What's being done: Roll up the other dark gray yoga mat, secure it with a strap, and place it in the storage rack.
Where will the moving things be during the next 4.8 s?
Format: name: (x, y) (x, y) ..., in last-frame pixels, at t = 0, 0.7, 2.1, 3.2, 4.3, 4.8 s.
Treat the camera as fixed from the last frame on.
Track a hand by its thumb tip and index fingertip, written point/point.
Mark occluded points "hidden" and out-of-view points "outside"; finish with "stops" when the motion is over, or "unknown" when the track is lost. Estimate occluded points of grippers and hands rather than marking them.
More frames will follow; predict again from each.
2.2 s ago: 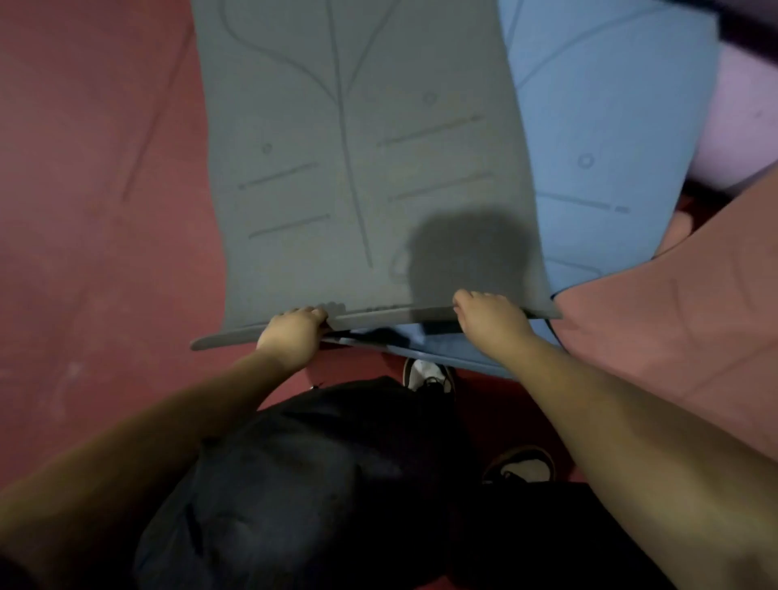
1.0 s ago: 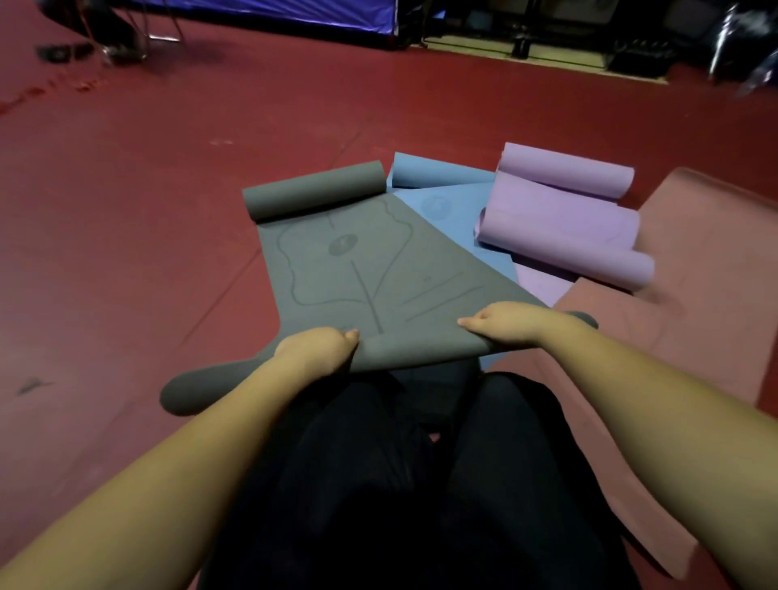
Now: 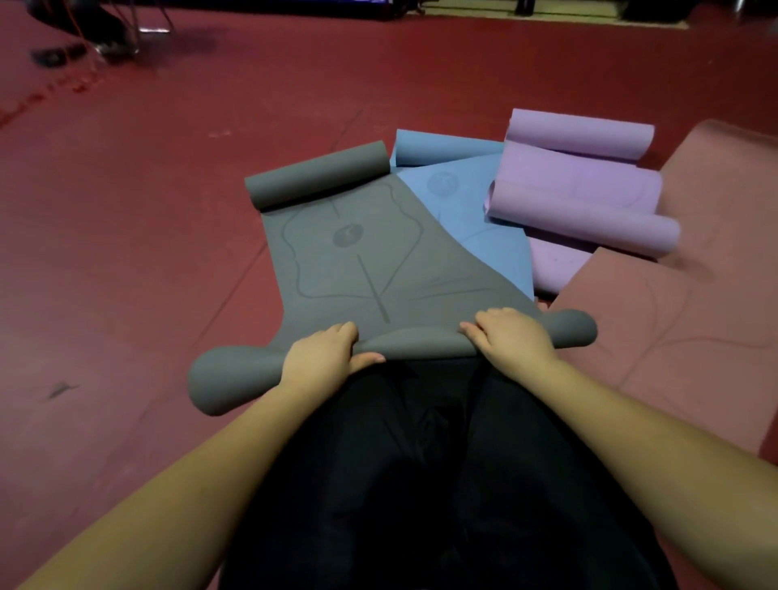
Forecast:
dark gray yoga mat: (368, 274) (363, 278) (364, 283) (369, 293) (361, 287) (367, 295)
left hand: (383, 353)/(348, 343) (347, 341)/(336, 350) (326, 354)/(307, 384) (338, 351)/(314, 381) (331, 327)/(312, 337) (340, 360)/(315, 382)
right hand: (463, 322)/(483, 334) (459, 338)/(479, 345) (450, 326)/(474, 347) (452, 325)/(473, 336) (460, 310)/(481, 322) (450, 325)/(467, 327)

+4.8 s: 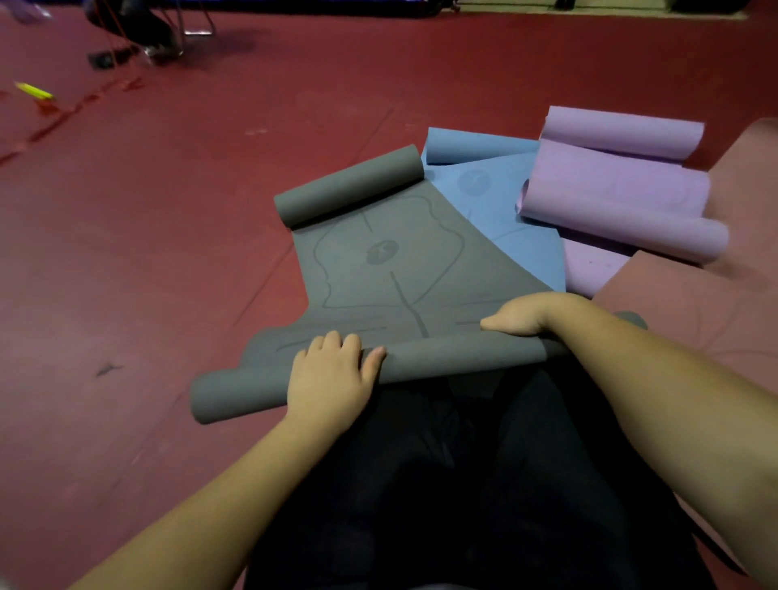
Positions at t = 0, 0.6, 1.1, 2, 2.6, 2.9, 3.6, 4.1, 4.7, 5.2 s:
dark gray yoga mat: (399, 290) (397, 283) (398, 288) (397, 294) (397, 298) (400, 305) (401, 296) (398, 297) stops
left hand: (372, 353)/(347, 373) (366, 312)/(353, 334) (359, 331)/(348, 336) (378, 307)/(359, 338) (370, 307)/(352, 313) (356, 316)/(344, 326) (383, 301)/(360, 331) (374, 294)/(354, 304) (391, 332)/(354, 355) (387, 297)/(360, 324)
right hand: (482, 323)/(498, 326) (484, 320)/(512, 336) (483, 316)/(507, 326) (484, 315)/(504, 329) (493, 300)/(512, 323) (481, 309)/(503, 318) (483, 315)/(500, 323) (485, 291)/(503, 313) (470, 307)/(483, 308) (482, 304)/(495, 315)

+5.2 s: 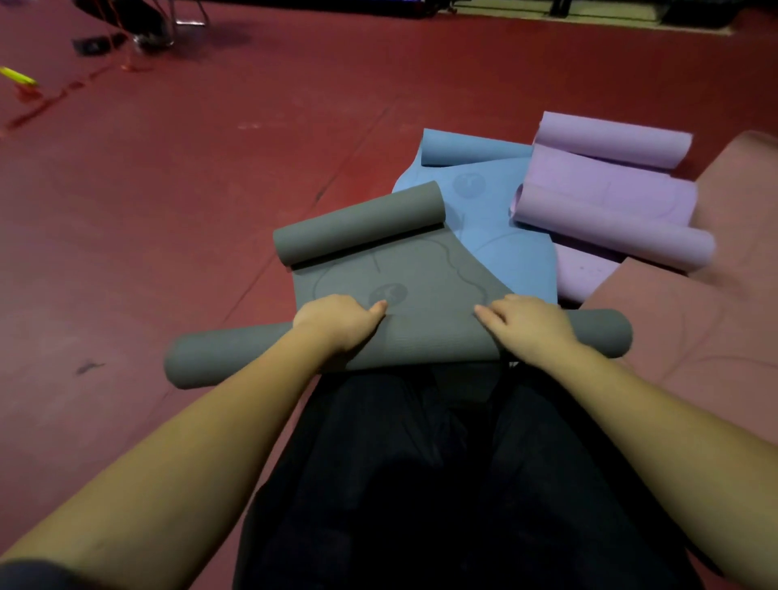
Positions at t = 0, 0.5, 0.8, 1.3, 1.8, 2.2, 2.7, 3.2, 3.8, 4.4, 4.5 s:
dark gray yoga mat: (395, 307) (395, 301) (400, 301) (403, 331) (404, 323) (407, 321) (405, 313) (409, 333) (405, 325) (405, 314) (410, 316)
left hand: (384, 300)/(356, 327) (380, 307)/(355, 316) (384, 296)/(352, 313) (383, 325)/(366, 341) (379, 323)/(363, 328) (368, 297)/(354, 322) (395, 310)/(357, 330) (384, 319)/(357, 347) (382, 310)/(362, 313) (387, 300)/(359, 320) (397, 317)/(361, 334)
right hand: (479, 309)/(491, 320) (476, 306)/(500, 326) (471, 283)/(490, 300) (475, 323)/(489, 326) (481, 311)/(512, 331) (473, 314)/(505, 330) (466, 295)/(491, 306) (465, 319)/(475, 326) (469, 313)/(495, 323) (462, 300)/(491, 323) (459, 295)/(484, 317)

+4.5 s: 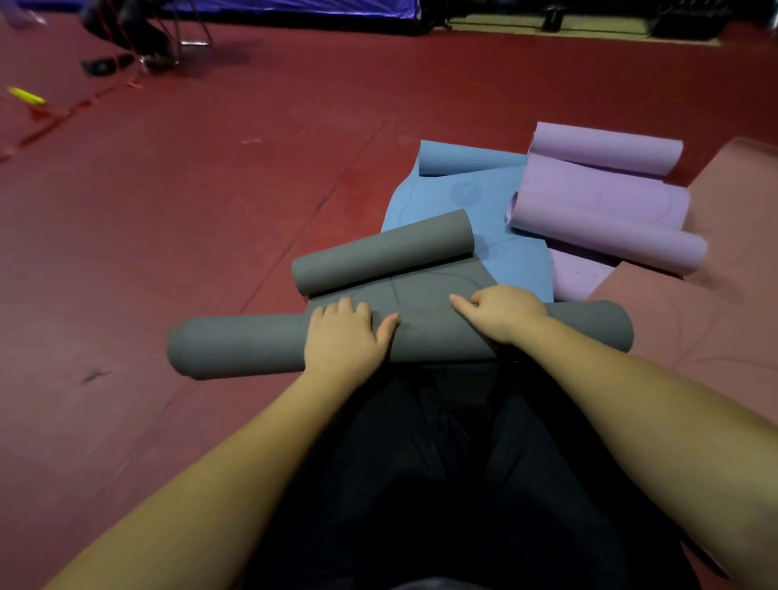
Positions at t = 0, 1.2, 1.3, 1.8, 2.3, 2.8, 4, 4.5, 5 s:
dark gray yoga mat: (405, 316) (403, 327) (402, 326) (408, 315) (413, 324) (415, 337) (412, 323) (422, 338) (428, 342)
left hand: (392, 317)/(358, 335) (380, 311)/(364, 313) (383, 310)/(369, 312) (389, 311)/(362, 329) (396, 294)/(368, 312) (389, 308)/(370, 317) (395, 310)/(368, 328) (400, 292)/(374, 313) (395, 301)/(373, 307)
right hand: (451, 296)/(477, 317) (455, 315)/(487, 323) (452, 325)/(483, 323) (452, 299)/(481, 316) (456, 287)/(483, 302) (463, 282)/(485, 304) (453, 292)/(478, 314) (459, 293)/(475, 299) (466, 277)/(483, 299)

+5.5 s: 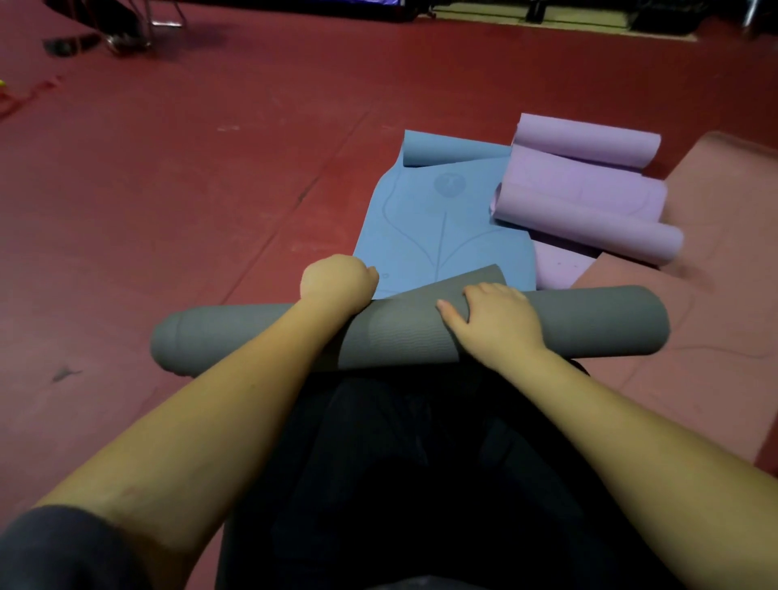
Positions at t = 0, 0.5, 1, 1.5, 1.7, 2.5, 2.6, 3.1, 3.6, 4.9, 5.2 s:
dark gray yoga mat: (411, 326) (407, 321) (414, 332) (414, 336) (407, 331) (407, 321) (408, 319) (417, 344) (408, 328) (424, 336) (425, 346)
left hand: (362, 267)/(349, 293) (393, 287)/(360, 303) (387, 276)/(360, 295) (385, 294)/(375, 305) (392, 298)/(383, 315) (378, 282)/(355, 301) (380, 276)/(357, 294) (378, 288)/(358, 311) (378, 300)/(371, 319) (389, 274)/(356, 305) (389, 286)/(360, 295)
right hand: (441, 303)/(472, 307) (433, 278)/(459, 296) (439, 281)/(457, 287) (447, 280)/(470, 299) (441, 312)/(465, 308) (436, 280)/(458, 295) (438, 275)/(459, 289) (439, 291)/(459, 297) (452, 295)/(472, 298) (447, 278)/(467, 283) (444, 280)/(463, 294)

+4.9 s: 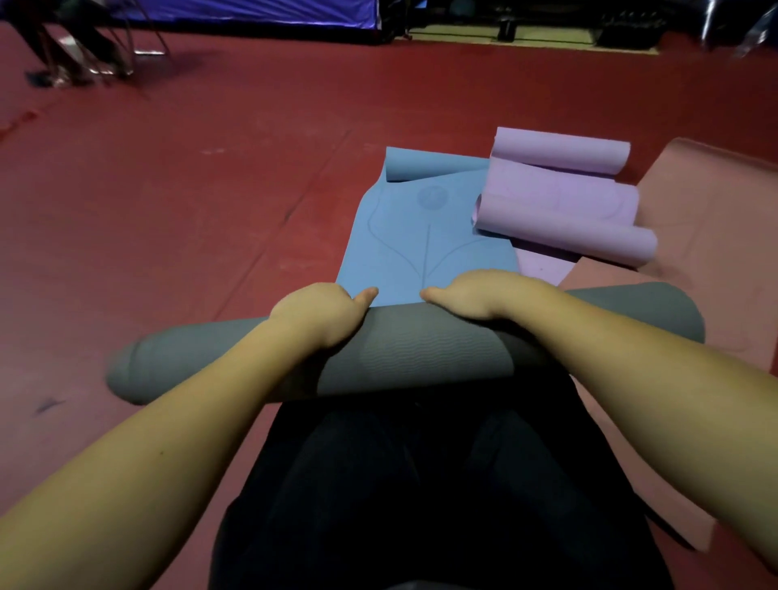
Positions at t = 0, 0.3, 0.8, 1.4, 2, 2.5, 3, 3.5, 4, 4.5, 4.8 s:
dark gray yoga mat: (407, 347) (409, 356) (398, 342) (405, 329) (413, 333) (418, 341) (411, 332) (411, 328) (414, 326) (423, 338) (414, 333)
left hand: (369, 288)/(339, 319) (370, 299)/(343, 309) (377, 295)/(361, 309) (372, 385)/(349, 309) (366, 381)/(364, 297) (365, 391)/(368, 309) (361, 343)/(375, 314) (372, 387)/(367, 305) (380, 372)/(378, 286) (378, 400)/(377, 314) (369, 365)/(378, 314)
right hand: (426, 289)/(447, 293) (424, 291)/(443, 304) (418, 311)/(451, 314) (417, 287)/(445, 301) (423, 281)/(449, 285) (427, 278)/(447, 297) (427, 299)/(459, 305) (422, 286)/(452, 301) (429, 277)/(458, 292) (420, 297)/(442, 304) (428, 288)/(453, 304)

